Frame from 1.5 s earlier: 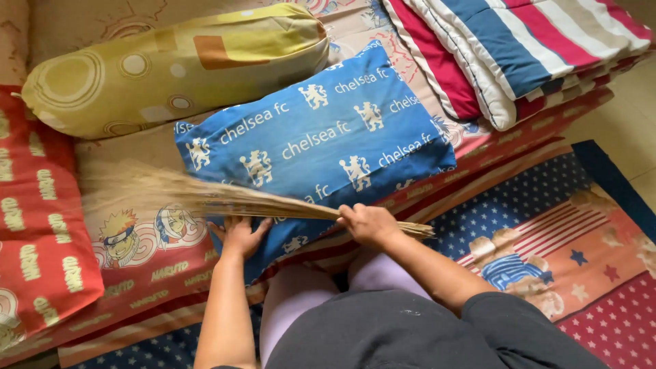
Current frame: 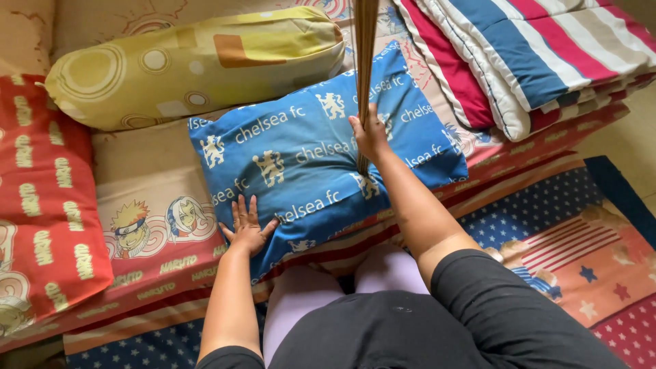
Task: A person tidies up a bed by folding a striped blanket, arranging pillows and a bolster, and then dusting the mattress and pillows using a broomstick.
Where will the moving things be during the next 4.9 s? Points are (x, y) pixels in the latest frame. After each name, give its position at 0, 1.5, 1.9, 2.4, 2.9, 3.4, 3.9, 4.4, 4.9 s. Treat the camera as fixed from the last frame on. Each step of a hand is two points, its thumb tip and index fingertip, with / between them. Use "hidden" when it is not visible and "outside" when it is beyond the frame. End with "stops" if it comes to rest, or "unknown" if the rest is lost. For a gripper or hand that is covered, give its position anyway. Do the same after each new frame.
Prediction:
stick broom: (365, 46) (405, 107) (436, 107) (420, 115) (431, 113) (332, 100) (435, 88) (397, 58) (372, 29)
blue Chelsea pillow: (323, 159) (324, 154) (321, 156) (322, 159) (322, 154) (322, 155) (324, 154) (317, 157) (324, 136)
left hand: (277, 221)/(254, 198) (276, 219)/(250, 197) (275, 219)/(250, 198) (275, 221)/(249, 199) (273, 220)/(248, 197) (247, 241)/(218, 225) (221, 218)/(207, 213) (224, 167)/(204, 159) (252, 136)/(230, 126)
right hand: (349, 116)/(359, 115) (442, 192)/(452, 198) (456, 187)/(467, 196) (454, 186)/(465, 195) (447, 186)/(457, 195) (401, 177)/(402, 170) (449, 170)/(462, 173) (414, 120)/(424, 111) (399, 96)/(418, 88)

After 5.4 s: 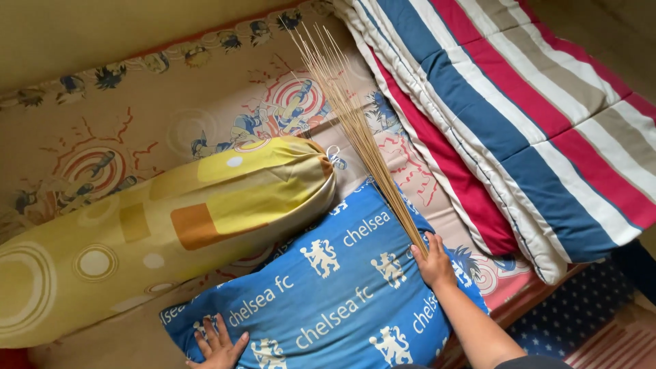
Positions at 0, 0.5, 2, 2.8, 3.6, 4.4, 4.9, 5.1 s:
stick broom: (364, 144) (383, 187) (417, 346) outside outside outside (420, 354) outside
blue Chelsea pillow: (333, 302) (333, 339) outside outside outside outside outside outside
left hand: (250, 330)/(220, 315) outside/(213, 352) outside outside outside outside outside outside
right hand: (415, 246)/(428, 232) (422, 270)/(435, 255) outside outside outside outside outside outside

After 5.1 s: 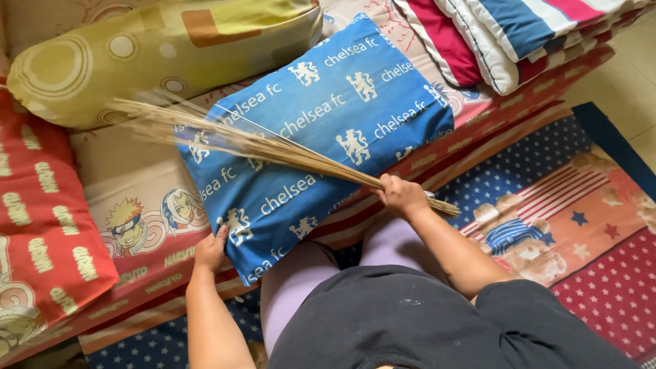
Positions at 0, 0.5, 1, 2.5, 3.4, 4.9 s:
stick broom: (287, 154) (302, 108) (259, 123) (388, 77) (416, 78) (252, 180)
blue Chelsea pillow: (313, 133) (311, 140) (308, 136) (314, 135) (311, 131) (294, 132)
left hand: (227, 224)/(228, 237) (229, 227)/(232, 240) (227, 232)/(230, 240) (245, 220)/(240, 205) (255, 223)/(254, 235) (233, 215)/(203, 212)
right hand: (378, 188)/(389, 182) (371, 177)/(384, 179) (330, 170)/(337, 166) (413, 138)/(423, 146) (392, 126)/(400, 136) (334, 195)/(331, 183)

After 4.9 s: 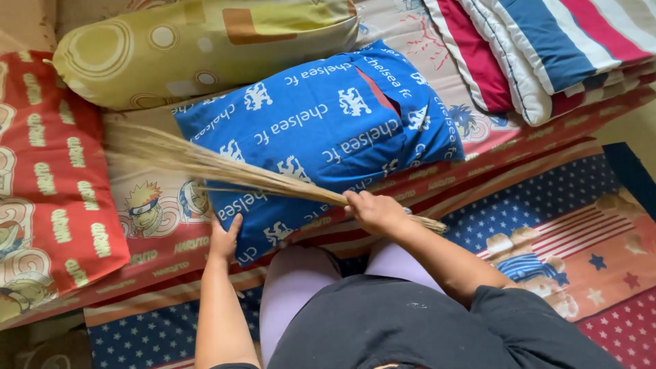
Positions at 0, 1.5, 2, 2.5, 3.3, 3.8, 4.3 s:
stick broom: (272, 181) (425, 89) (449, 96) (337, 117) (371, 119) (361, 122) (410, 122)
left hand: (248, 212)/(219, 205) (258, 201)/(237, 181) (276, 200)/(258, 176) (275, 207)/(257, 181) (240, 227)/(222, 210) (241, 223)/(228, 207) (278, 183)/(254, 160)
right hand: (349, 207)/(348, 195) (443, 161)/(449, 136) (450, 156)/(454, 139) (370, 179)/(369, 154) (377, 181)/(380, 146) (389, 180)/(385, 160) (422, 175)/(423, 154)

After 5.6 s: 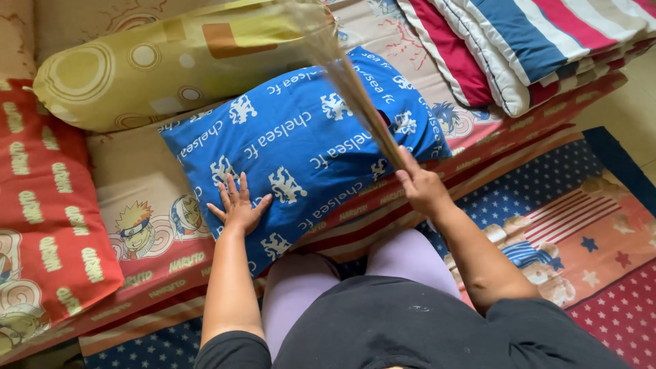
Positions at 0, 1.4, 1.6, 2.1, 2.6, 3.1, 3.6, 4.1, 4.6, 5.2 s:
stick broom: (364, 108) (278, 135) (252, 136) (206, 157) (280, 115) (287, 100) (262, 129) (229, 104) outside (470, 83)
peach and red Naruto pillow: (43, 210) (43, 210) (43, 210) (43, 210) outside outside (140, 266) (126, 244) (324, 99) (340, 106)
left hand: (270, 194)/(243, 174) (239, 247)/(227, 230) (235, 261)/(213, 245) (134, 293)/(131, 287) (67, 286)/(93, 292) outside (224, 290)/(233, 271) (156, 267)/(153, 256) (350, 237)/(359, 215) (197, 117)/(194, 110)
right hand: (401, 175)/(401, 148) (332, 188)/(327, 162) (304, 193)/(299, 168) (294, 211)/(284, 185) (315, 175)/(321, 149) (320, 162)/(321, 159) (278, 203)/(293, 187) (293, 188)/(291, 166) (513, 10)/outside (458, 142)/(465, 140)

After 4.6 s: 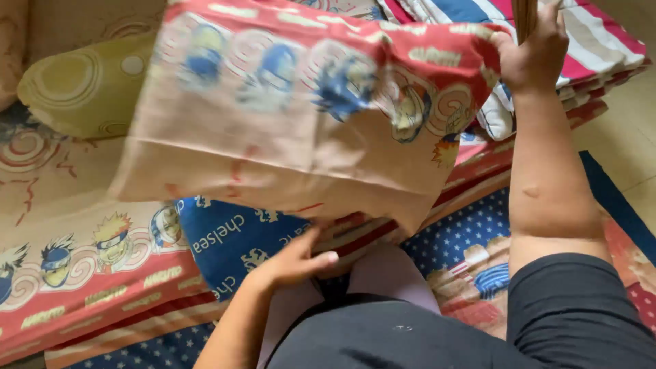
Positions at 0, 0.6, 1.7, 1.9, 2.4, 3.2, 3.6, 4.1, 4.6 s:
stick broom: (526, 15) (456, 103) outside outside outside outside outside (450, 67) (459, 18)
peach and red Naruto pillow: (313, 113) (319, 123) (324, 34) (324, 29) (332, 39) (343, 54) (329, 60) (325, 77) (313, 81)
left hand: (330, 254)/(340, 231) (181, 127)/(179, 119) (297, 49)/(285, 33) (293, 51)/(283, 32) (297, 70)/(288, 45) (310, 62)/(296, 38) (283, 52)/(271, 35) (224, 95)/(203, 92) (185, 121)/(177, 118)
right hand: (494, 36)/(525, 9) (443, 160)/(450, 159) (378, 70)/(388, 73) (372, 59)/(384, 63) (377, 57)/(388, 62) (386, 49)/(395, 55) (383, 66)/(394, 67) (427, 145)/(454, 144) (441, 99)/(465, 100)

